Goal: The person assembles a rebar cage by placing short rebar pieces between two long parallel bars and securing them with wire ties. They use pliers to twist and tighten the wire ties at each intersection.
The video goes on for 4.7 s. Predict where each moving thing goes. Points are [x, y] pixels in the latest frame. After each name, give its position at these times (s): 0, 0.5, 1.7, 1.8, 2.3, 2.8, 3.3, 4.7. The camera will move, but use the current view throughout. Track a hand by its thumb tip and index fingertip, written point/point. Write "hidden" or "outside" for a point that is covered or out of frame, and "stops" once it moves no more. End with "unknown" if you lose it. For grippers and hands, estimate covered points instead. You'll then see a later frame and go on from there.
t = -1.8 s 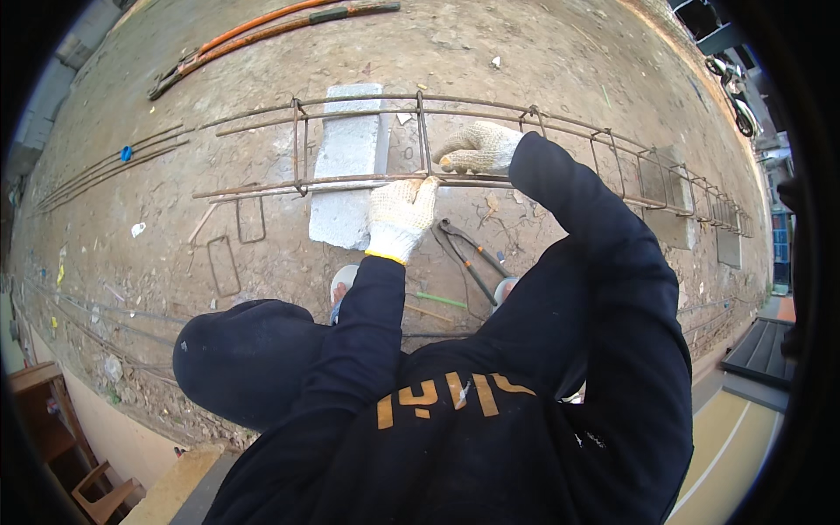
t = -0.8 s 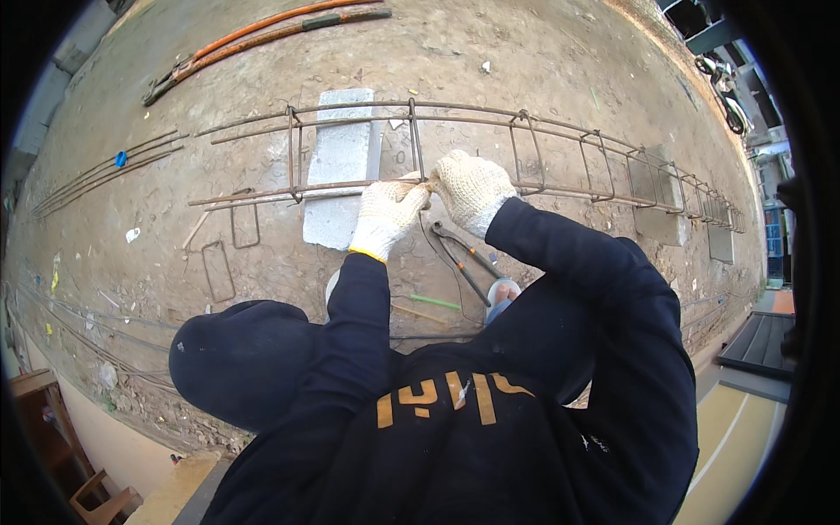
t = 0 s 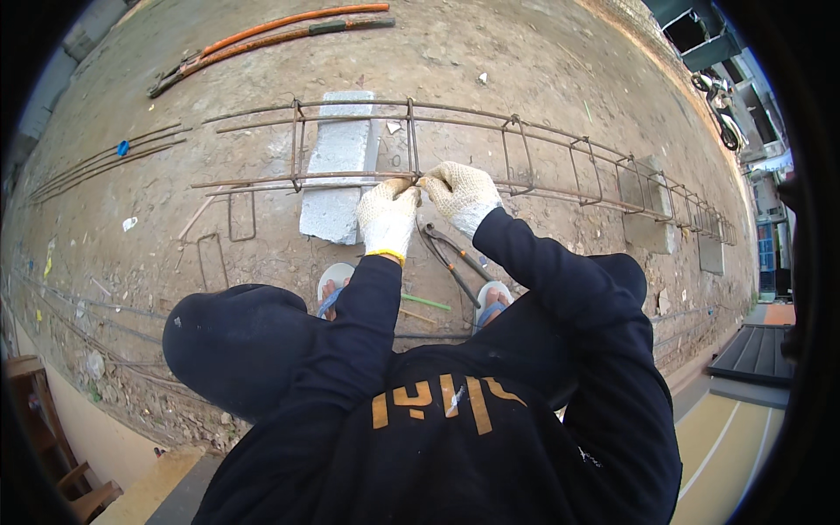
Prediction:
pliers with grey and orange handles: [454, 260] [454, 260] [454, 260] [454, 260] [454, 260] [454, 260] [469, 244] [415, 232]
long thin tie wire: [420, 223] [422, 225] [449, 179] [447, 184] [415, 208] [378, 236] [370, 241] [370, 241]
left hand: [414, 191]/[409, 187] [398, 201]/[404, 190] [419, 186]/[422, 185] [416, 184]/[418, 183] [429, 188]/[408, 190] [365, 190]/[354, 191] [430, 231]/[416, 241] [451, 218]/[467, 213]
right hand: [426, 182]/[432, 183] [420, 195]/[422, 192] [485, 192]/[489, 183] [482, 209]/[483, 198] [397, 217]/[379, 198] [469, 286]/[481, 269] [495, 273]/[501, 265] [469, 269]/[463, 263]

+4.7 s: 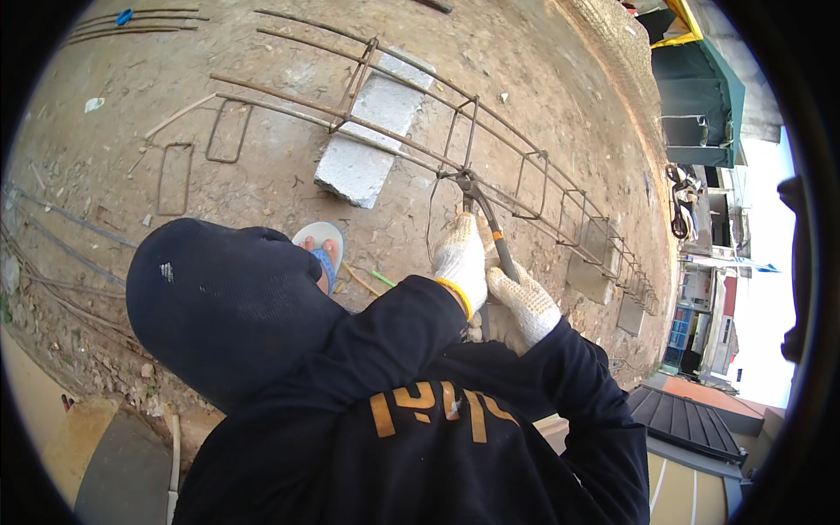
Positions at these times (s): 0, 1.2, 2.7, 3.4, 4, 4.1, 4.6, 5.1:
pliers with grey and orange handles: [490, 230] [485, 248] [488, 244] [517, 245] [499, 253] [500, 256] [486, 278] [565, 291]
long thin tie wire: [429, 223] [455, 266] hidden hidden hidden hidden hidden hidden
left hand: [468, 217]/[479, 217] [457, 176]/[485, 175] [490, 191]/[505, 175] [512, 195]/[520, 192] [500, 199]/[506, 202] [493, 200]/[496, 212] [477, 228]/[479, 246] [534, 270]/[536, 278]
right hand: [494, 273]/[482, 264] [451, 333]/[452, 305] [483, 311]/[488, 323] [508, 286]/[529, 289] [495, 300]/[514, 272] [488, 305]/[507, 288] [488, 299]/[477, 316] [574, 322]/[579, 314]

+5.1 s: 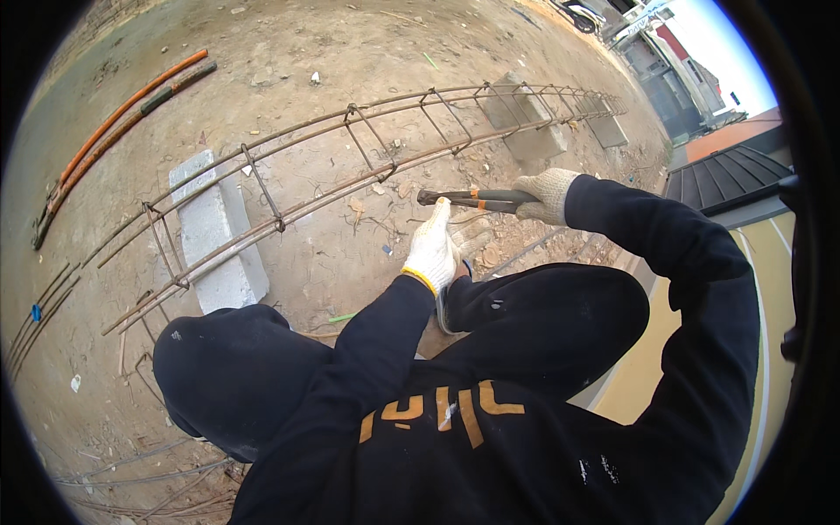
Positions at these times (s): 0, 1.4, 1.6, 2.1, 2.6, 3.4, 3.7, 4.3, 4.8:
pliers with grey and orange handles: [483, 199] hidden [473, 181] stops
long thin tie wire: hidden [457, 220] [446, 202] [454, 187] [472, 188] [474, 185] [477, 186] [472, 184] [476, 193]
left hand: [444, 204]/[456, 205] [459, 243]/[453, 238] [444, 212]/[438, 203] [434, 171]/[425, 168] [442, 165]/[437, 163] [458, 159]/[450, 150] [452, 161]/[443, 157] [460, 160]/[453, 154] [456, 153]/[454, 168]
right hand: [521, 216]/[523, 201] [447, 182]/[436, 180] [467, 162]/[463, 155] [479, 121]/[476, 111] [448, 115]/[453, 104] [448, 115]/[439, 114] [477, 132]/[466, 131] [494, 170]/[482, 158] [488, 178]/[470, 166]

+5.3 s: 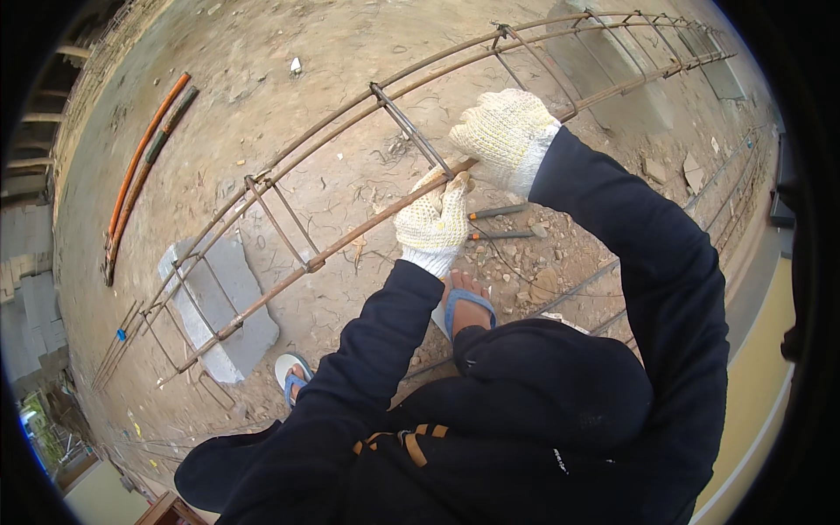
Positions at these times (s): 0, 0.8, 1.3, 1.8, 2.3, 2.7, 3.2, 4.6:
pliers with grey and orange handles: [483, 224] [483, 224] [483, 224] [483, 224] [483, 224] [483, 224] hidden [547, 242]
long thin tie wire: [488, 241] [490, 243] [459, 195] [472, 199] [469, 257] [485, 229] [499, 161] [496, 248]
left hand: [456, 178]/[454, 175] [467, 183]/[457, 172] [461, 197]/[454, 179] [455, 212]/[450, 200] [447, 226]/[468, 198] [472, 192]/[493, 191] [450, 193]/[464, 199] [484, 266]/[475, 250]
right hand: [473, 160]/[470, 140] [470, 167]/[465, 154] [445, 139]/[444, 129] [488, 218]/[482, 199] [487, 260]/[481, 247] [509, 281]/[498, 255] [541, 182]/[535, 165] [551, 268]/[556, 243]

